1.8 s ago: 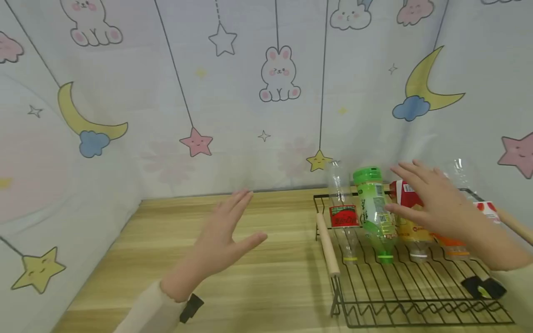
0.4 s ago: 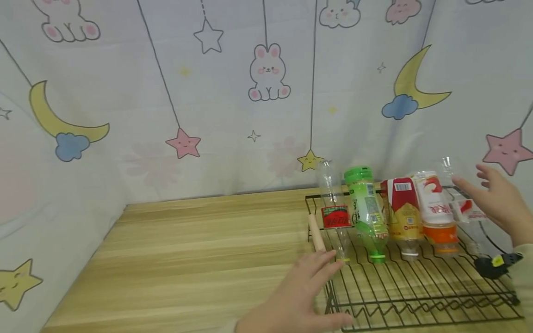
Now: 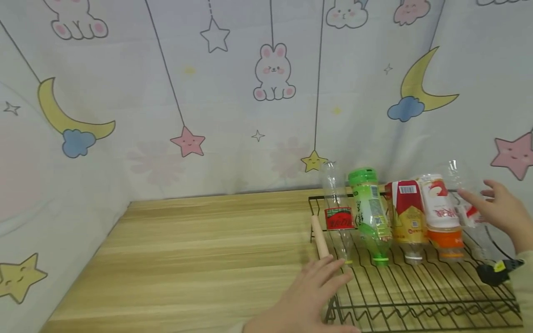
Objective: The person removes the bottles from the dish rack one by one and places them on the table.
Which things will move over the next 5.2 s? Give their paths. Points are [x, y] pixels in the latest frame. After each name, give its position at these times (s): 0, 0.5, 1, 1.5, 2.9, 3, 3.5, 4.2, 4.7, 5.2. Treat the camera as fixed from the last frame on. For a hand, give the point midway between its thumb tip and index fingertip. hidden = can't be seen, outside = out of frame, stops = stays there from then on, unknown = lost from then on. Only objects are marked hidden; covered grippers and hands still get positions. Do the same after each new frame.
clear bottle with red and white label: [466, 206] [466, 206] [468, 207] [471, 201] [463, 160] [457, 159] [428, 155] [401, 156] [380, 163] [363, 169]
right hand: [468, 188] [467, 193] [466, 196] [471, 190] [459, 148] [452, 148] [421, 148] [394, 154] [376, 162] [360, 168]

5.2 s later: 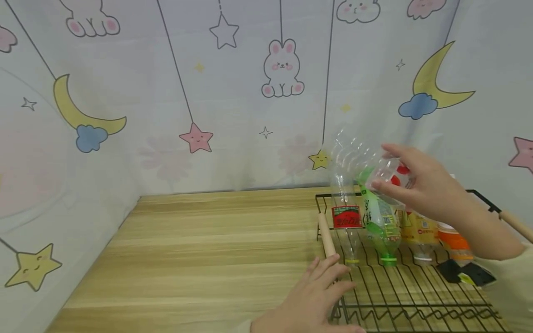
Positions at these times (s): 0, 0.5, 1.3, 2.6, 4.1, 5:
clear bottle with red and white label: [372, 167] [361, 171] [343, 184] [325, 199] [308, 203] [267, 185]
left hand: [351, 301] [351, 294] [330, 224] [323, 218] [302, 207] [265, 190]
right hand: [369, 166] [358, 171] [336, 187] [314, 203] [321, 192] [377, 174]

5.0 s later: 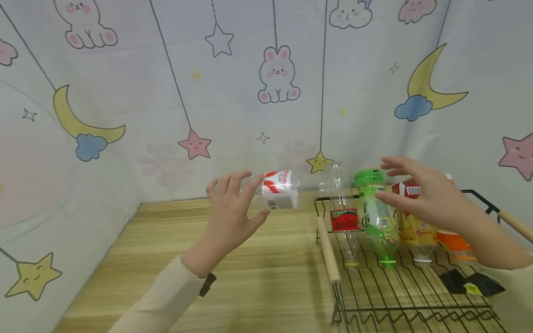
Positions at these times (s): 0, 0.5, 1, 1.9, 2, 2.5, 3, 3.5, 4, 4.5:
clear bottle with red and white label: [263, 190] [237, 185] [208, 187] [165, 192] [161, 195] [145, 205] [140, 212] [140, 217] stops
white and orange bottle: [454, 233] [454, 233] [454, 233] [454, 233] [454, 233] [454, 233] [454, 233] [454, 233] [449, 218] [448, 217]
left hand: [262, 195] [236, 190] [209, 191] [168, 198] [164, 199] [147, 206] [139, 211] [138, 217] [138, 221] [137, 225]
right hand: [372, 177] [403, 176] [422, 172] [447, 177] [450, 178] [452, 186] [450, 192] [450, 197] [447, 203] [446, 206]

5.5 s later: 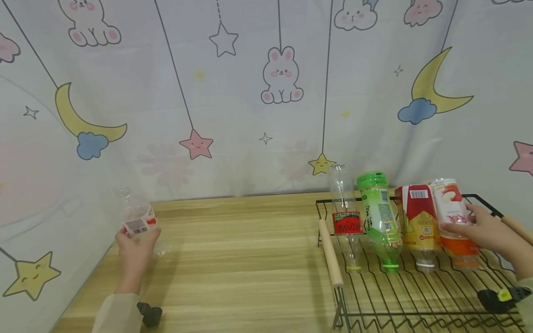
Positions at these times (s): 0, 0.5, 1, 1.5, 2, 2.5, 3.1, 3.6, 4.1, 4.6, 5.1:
white and orange bottle: [456, 222] [459, 217] [463, 208] [464, 197] [450, 189] [426, 190] [395, 195] [366, 207] [345, 214] [328, 225] [315, 233]
left hand: [139, 225] [134, 222] [125, 214] [127, 201] [155, 196] [180, 201] [208, 211] [227, 215] [252, 225] [272, 231] [288, 238]
right hand: [447, 213] [454, 208] [458, 197] [460, 186] [445, 180] [419, 182] [388, 193] [360, 205] [338, 214] [320, 222] [308, 230]

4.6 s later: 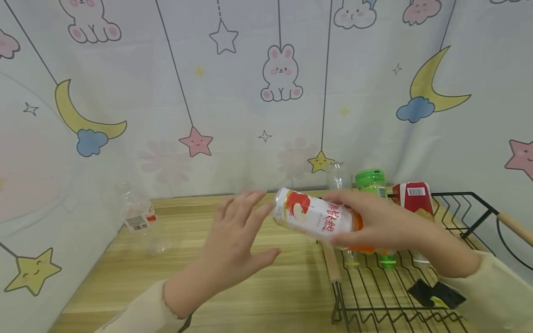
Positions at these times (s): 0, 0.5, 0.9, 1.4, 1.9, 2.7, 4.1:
white and orange bottle: [326, 221] [314, 229] [311, 234] [311, 237] [309, 240] [308, 239] [250, 201]
left hand: [271, 227] [288, 234] [297, 240] [303, 244] [303, 242] [300, 238] [247, 205]
right hand: [318, 219] [307, 227] [303, 231] [302, 235] [300, 238] [300, 236] [381, 189]

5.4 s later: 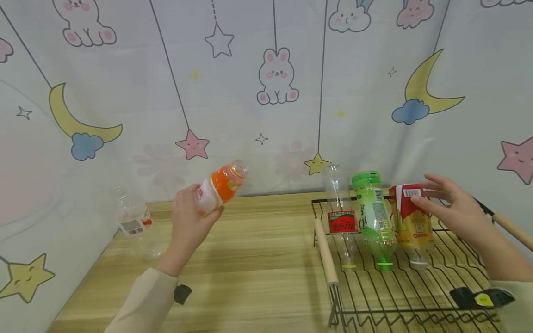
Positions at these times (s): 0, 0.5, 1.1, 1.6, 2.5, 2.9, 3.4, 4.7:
white and orange bottle: [211, 192] [203, 193] [194, 196] [188, 203] [190, 213] stops
red and yellow bottle: [413, 224] [413, 224] [413, 224] [413, 224] [413, 223] [412, 223] [412, 222] [424, 208]
left hand: [209, 197] [201, 197] [193, 198] [187, 202] [188, 213] [189, 214] [189, 215] [179, 198]
right hand: [411, 185] [419, 185] [419, 193] [416, 198] [412, 206] [411, 208] [410, 209] [423, 193]

